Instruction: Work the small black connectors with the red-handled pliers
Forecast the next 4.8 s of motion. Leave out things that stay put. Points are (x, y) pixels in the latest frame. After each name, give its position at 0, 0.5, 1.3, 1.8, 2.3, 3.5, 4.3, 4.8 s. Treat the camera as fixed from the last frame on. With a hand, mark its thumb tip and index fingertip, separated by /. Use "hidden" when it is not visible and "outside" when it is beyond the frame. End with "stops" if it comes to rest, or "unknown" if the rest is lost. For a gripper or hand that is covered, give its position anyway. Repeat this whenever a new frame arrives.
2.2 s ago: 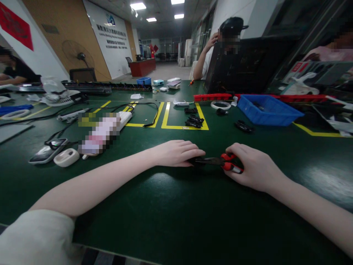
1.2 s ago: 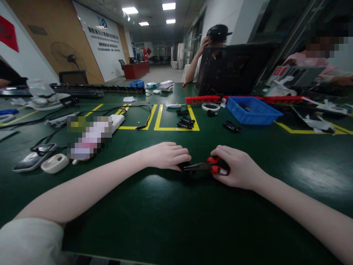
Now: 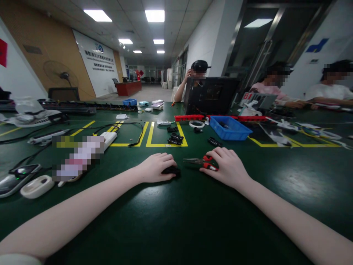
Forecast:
red-handled needle-nose pliers: (202, 162) (198, 164) (198, 161) (198, 162) (197, 162) (194, 168) stops
right hand: (202, 168)/(207, 157) (207, 166)/(201, 161) (204, 167)/(204, 155) (203, 168)/(207, 158) (202, 168)/(205, 156) (198, 173)/(201, 162) (197, 175)/(200, 165) (197, 175)/(201, 167)

